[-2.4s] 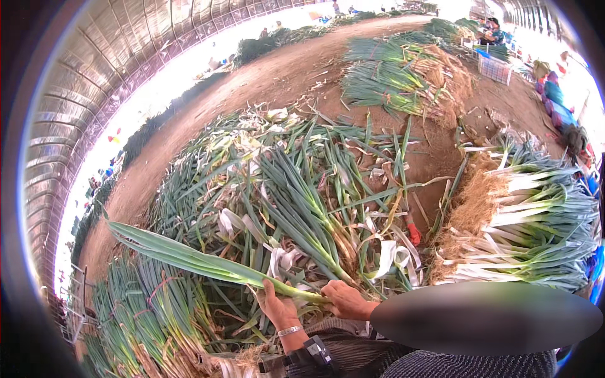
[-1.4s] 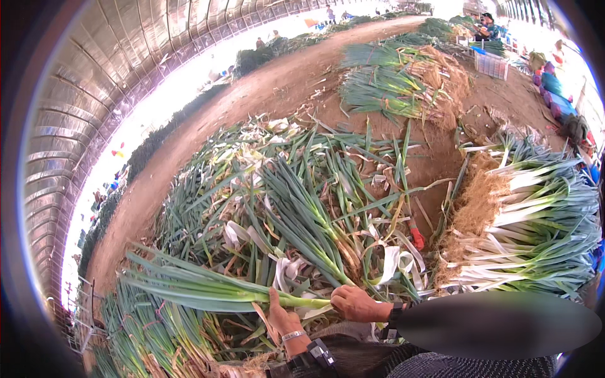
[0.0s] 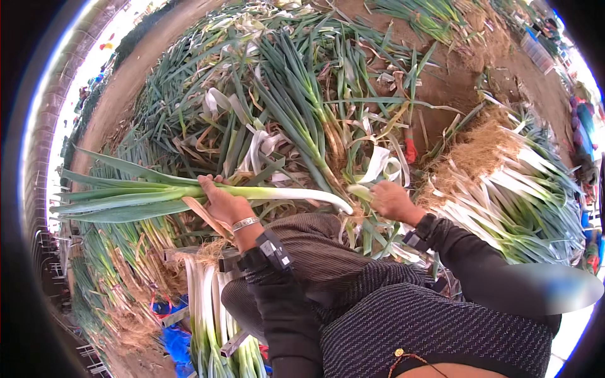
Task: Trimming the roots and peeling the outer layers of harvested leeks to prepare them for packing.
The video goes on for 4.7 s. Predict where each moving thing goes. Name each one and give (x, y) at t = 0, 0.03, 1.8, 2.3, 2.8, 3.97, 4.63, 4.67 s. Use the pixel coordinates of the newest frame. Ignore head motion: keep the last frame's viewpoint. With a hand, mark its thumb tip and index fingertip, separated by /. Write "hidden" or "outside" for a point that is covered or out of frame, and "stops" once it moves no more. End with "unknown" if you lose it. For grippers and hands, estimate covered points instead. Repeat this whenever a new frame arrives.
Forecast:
leek with long white stalk: (213, 192) (212, 193) (270, 152) (446, 83) (546, 160) hidden hidden hidden
leek with curved white stalk: (308, 149) (308, 149) (308, 149) (308, 149) (308, 149) (300, 139) (270, 157) (271, 157)
left hand: (197, 177)/(200, 179) (199, 177)/(201, 179) (202, 174)/(224, 162) (207, 187)/(206, 206) (239, 178)/(233, 175) (258, 144)/(259, 144) (269, 143)/(264, 140) (271, 144)/(265, 140)
right hand: (373, 206)/(379, 198) (365, 207)/(371, 196) (318, 193)/(316, 182) (436, 142)/(438, 131) (562, 157)/(568, 174) (321, 187)/(319, 183) (309, 194)/(304, 179) (304, 189)/(298, 174)

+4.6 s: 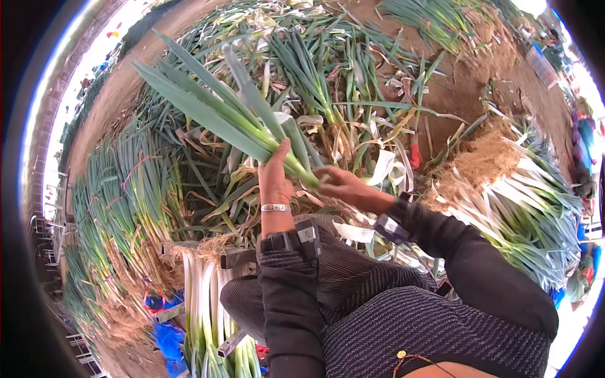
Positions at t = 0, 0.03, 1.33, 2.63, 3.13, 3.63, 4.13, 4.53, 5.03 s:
leek with curved white stalk: (279, 154) (280, 153) (260, 157) (231, 172) (221, 183) (224, 185) (219, 185) (227, 187) (232, 189)
left hand: (283, 138)/(277, 135) (285, 139)/(278, 135) (264, 147)/(256, 134) (213, 159)/(218, 160) (198, 172)/(196, 182) (206, 175)/(194, 191) (200, 175)/(184, 196) (209, 178)/(190, 200) (218, 182)/(198, 204)
right hand: (320, 192)/(314, 177) (315, 187)/(309, 172) (305, 192)/(306, 180) (362, 223)/(356, 218) (383, 232)/(374, 207) (356, 218)/(364, 208) (397, 214)/(400, 200) (364, 210)/(349, 212) (370, 185)/(361, 193)

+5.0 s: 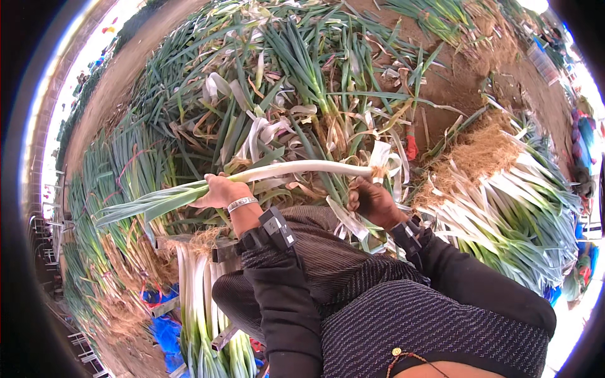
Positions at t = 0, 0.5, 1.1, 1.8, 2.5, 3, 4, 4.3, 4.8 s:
leek with curved white stalk: (225, 181) (228, 174) (235, 158) (243, 165) (242, 164) (256, 156) (247, 159) (245, 163) (239, 153)
left hand: (209, 175)/(190, 197) (211, 168)/(193, 190) (229, 147)/(212, 148) (227, 147)/(229, 144) (213, 148)/(226, 140) (241, 138)/(252, 131) (240, 138)/(234, 138) (236, 140)/(238, 144) (227, 137)/(235, 141)
right hand: (362, 177)/(353, 185) (396, 124)/(399, 113) (276, 166)/(270, 142) (273, 194)/(271, 179) (300, 205)/(296, 192) (267, 165)/(258, 145) (273, 179)/(269, 164) (296, 198)/(284, 181) (296, 178)/(296, 160)

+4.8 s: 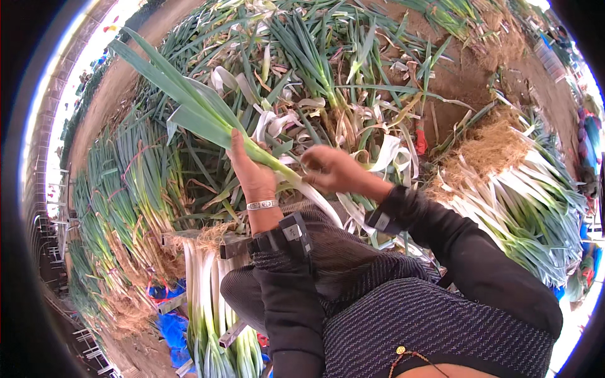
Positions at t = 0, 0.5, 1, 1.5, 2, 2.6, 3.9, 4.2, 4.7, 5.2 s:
leek with curved white stalk: (248, 147) (261, 143) (260, 144) (254, 152) (265, 139) (250, 147) (234, 155) (234, 157) (239, 160) (239, 163)
left hand: (234, 131)/(243, 135) (258, 133)/(249, 120) (255, 129)/(243, 123) (248, 132)/(234, 129) (255, 131)/(257, 123) (237, 134)/(247, 132) (207, 148)/(227, 121) (205, 149)/(225, 124) (209, 148)/(222, 137) (208, 151)/(222, 149)
right hand: (306, 173)/(306, 155) (308, 166)/(308, 149) (310, 169)/(313, 161) (299, 179)/(299, 161) (301, 165)/(304, 156) (320, 158)/(314, 152) (350, 167)/(347, 169) (387, 131)/(390, 121) (354, 220)/(354, 207) (354, 206)/(354, 198)

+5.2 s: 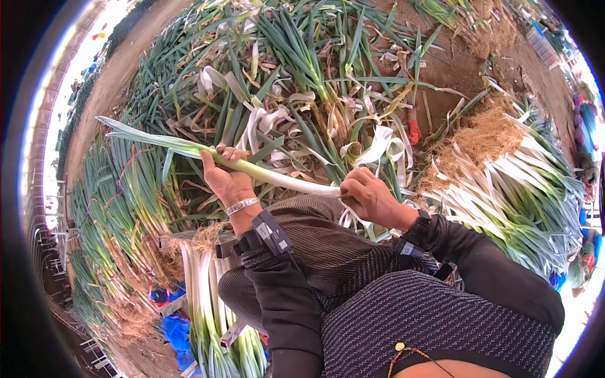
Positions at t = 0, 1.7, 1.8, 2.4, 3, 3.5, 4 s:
leek with curved white stalk: (230, 161) (220, 172) (223, 171) (135, 337) (202, 322) hidden hidden
left hand: (199, 150)/(213, 148) (213, 163)/(182, 188) (216, 160)/(185, 186) (118, 337)/(131, 370) (212, 332)/(196, 338) (223, 310)/(202, 305) (218, 325)/(198, 314)
right hand: (348, 199)/(347, 191) (375, 159)/(369, 129) (368, 171)/(358, 139) (216, 224)/(188, 223) (207, 242)/(200, 247) (243, 161)/(228, 151) (361, 158)/(359, 158)

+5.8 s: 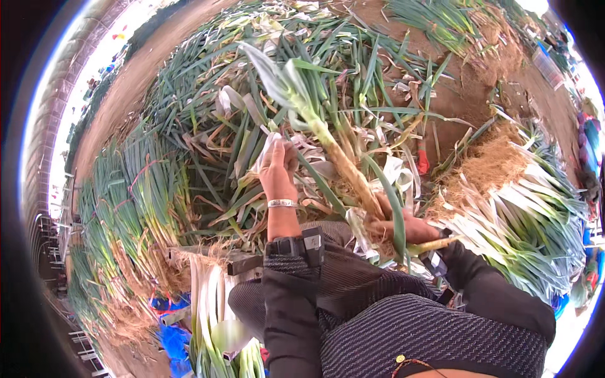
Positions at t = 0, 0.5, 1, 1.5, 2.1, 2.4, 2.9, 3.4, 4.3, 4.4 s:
leek with brown-skinned stalk: (319, 128) (270, 174) (269, 172) (278, 177) (269, 176) (270, 175) (272, 173) (277, 150) (277, 159) (271, 162)
left hand: (277, 142)/(280, 140) (253, 154)/(252, 156) (258, 151)/(260, 146) (267, 150)/(271, 151) (253, 151)/(255, 157) (252, 151)/(248, 158) (257, 153)/(248, 156) (270, 152)/(273, 144) (266, 150)/(255, 151) (262, 151)/(249, 152)
right hand: (372, 225)/(362, 193) (345, 215)/(335, 194) (282, 179)/(272, 162) (338, 146)/(329, 138) (303, 202)/(302, 183) (305, 191)/(301, 176) (307, 178)/(307, 173) (290, 163)/(288, 144) (281, 173)/(286, 159) (280, 179)/(285, 168)

